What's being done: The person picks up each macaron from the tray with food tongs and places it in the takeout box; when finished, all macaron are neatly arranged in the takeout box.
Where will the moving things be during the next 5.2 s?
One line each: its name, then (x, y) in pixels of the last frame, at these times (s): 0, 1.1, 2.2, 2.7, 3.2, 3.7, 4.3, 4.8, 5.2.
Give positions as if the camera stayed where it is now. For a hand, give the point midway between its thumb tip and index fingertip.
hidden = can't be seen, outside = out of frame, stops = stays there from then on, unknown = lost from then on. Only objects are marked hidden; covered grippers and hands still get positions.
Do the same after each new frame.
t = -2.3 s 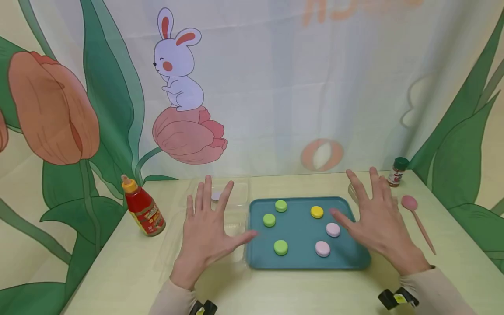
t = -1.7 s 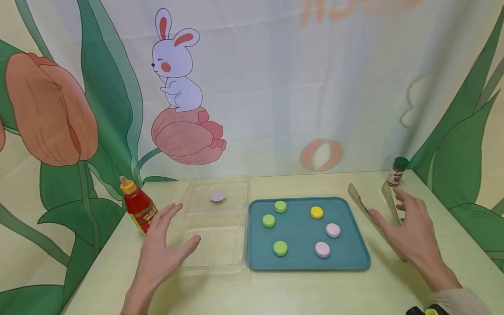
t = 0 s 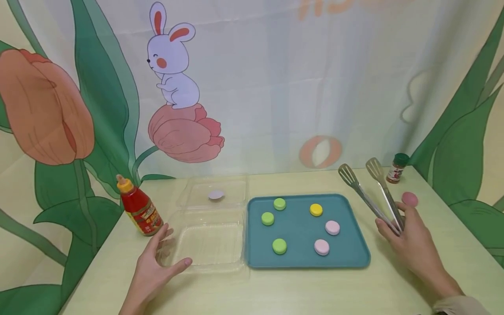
metal food tongs: (378, 199) (348, 216) (349, 210) (323, 200) (280, 198) (234, 208) (219, 224) stops
yellow macaron: (316, 210) (316, 210) (317, 195) (293, 185) (248, 187) (204, 204) (194, 225) (194, 231) (194, 234)
right hand: (375, 208) (349, 224) (351, 221) (332, 212) (292, 209) (252, 214) (235, 225) stops

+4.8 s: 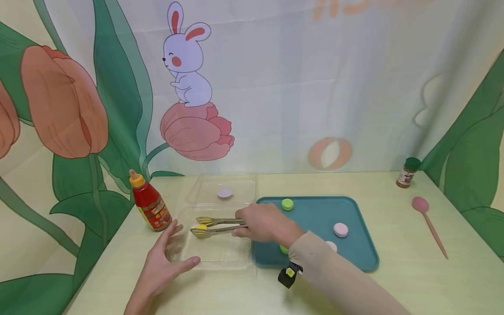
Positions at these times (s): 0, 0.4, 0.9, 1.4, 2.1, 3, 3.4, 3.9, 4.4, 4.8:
metal food tongs: (225, 226) (226, 223) (244, 198) (284, 180) (312, 188) (316, 206) (313, 209) (313, 211) (311, 205) (293, 202)
green macaron: (287, 204) (287, 204) (287, 204) (287, 204) (287, 204) (287, 204) (287, 204) (288, 203) (287, 198) (266, 192)
right hand: (239, 227) (241, 225) (259, 207) (295, 195) (319, 200) (322, 210) (319, 214) (319, 213) (319, 215) (304, 211)

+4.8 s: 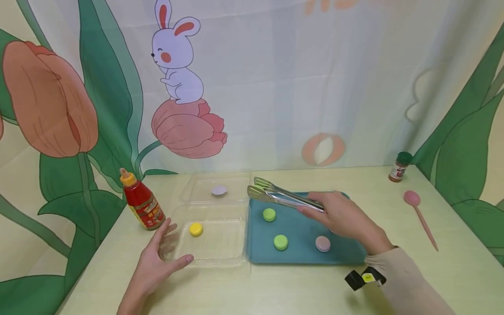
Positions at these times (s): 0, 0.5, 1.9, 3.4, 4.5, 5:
metal food tongs: (287, 198) (250, 209) (236, 223) (299, 184) (299, 214) (297, 217)
green macaron: (259, 188) (224, 205) (213, 229) stops
right hand: (297, 207) (269, 216) (249, 224) (307, 200) (310, 221) (304, 219)

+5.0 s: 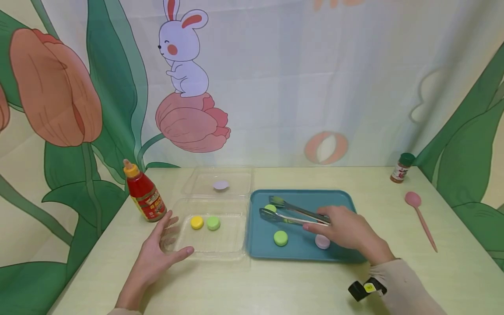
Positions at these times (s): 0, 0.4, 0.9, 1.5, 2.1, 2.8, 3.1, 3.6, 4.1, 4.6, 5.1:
metal food tongs: (298, 214) (296, 215) (296, 208) (286, 203) (258, 213) (252, 215) (252, 216) (253, 214) (279, 196) (307, 201) (315, 214)
green macaron: (270, 211) (270, 209) (269, 200) (256, 192) (231, 211) (229, 217) (229, 219) stops
right hand: (305, 216) (305, 216) (307, 218) (304, 214) (276, 218) (264, 219) (264, 219) (266, 218) (295, 211) (316, 214) (324, 224)

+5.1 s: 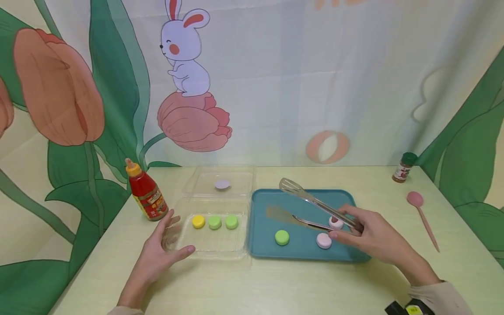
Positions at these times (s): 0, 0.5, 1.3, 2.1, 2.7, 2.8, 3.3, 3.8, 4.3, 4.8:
metal food tongs: (317, 214) (315, 234) (317, 237) (309, 222) (258, 212) (249, 213) (220, 228) (215, 234) (216, 230) (246, 198)
green macaron: (282, 237) (282, 237) (284, 232) (274, 212) (227, 207) (218, 208) (194, 227) (191, 237) stops
right hand: (325, 224) (323, 235) (326, 240) (321, 231) (277, 220) (269, 221) (239, 229) (231, 235) (234, 231) (264, 211)

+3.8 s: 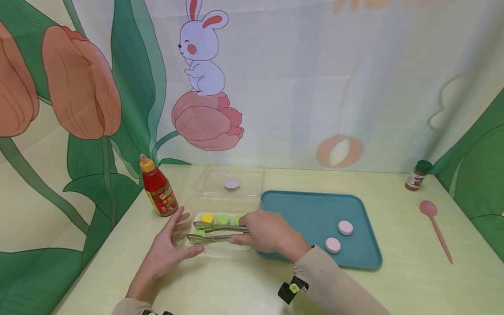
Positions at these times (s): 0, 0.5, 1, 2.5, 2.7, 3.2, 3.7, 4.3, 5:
metal food tongs: (224, 233) (225, 229) (257, 198) (375, 225) (376, 230) (379, 238) (381, 240) (371, 230) (312, 213)
pink macaron: (345, 227) (345, 227) (345, 227) (345, 227) (345, 227) (345, 227) (348, 225) (339, 211) (279, 201)
right hand: (239, 234) (243, 231) (274, 213) (377, 236) (378, 242) (381, 248) (382, 250) (374, 241) (324, 225)

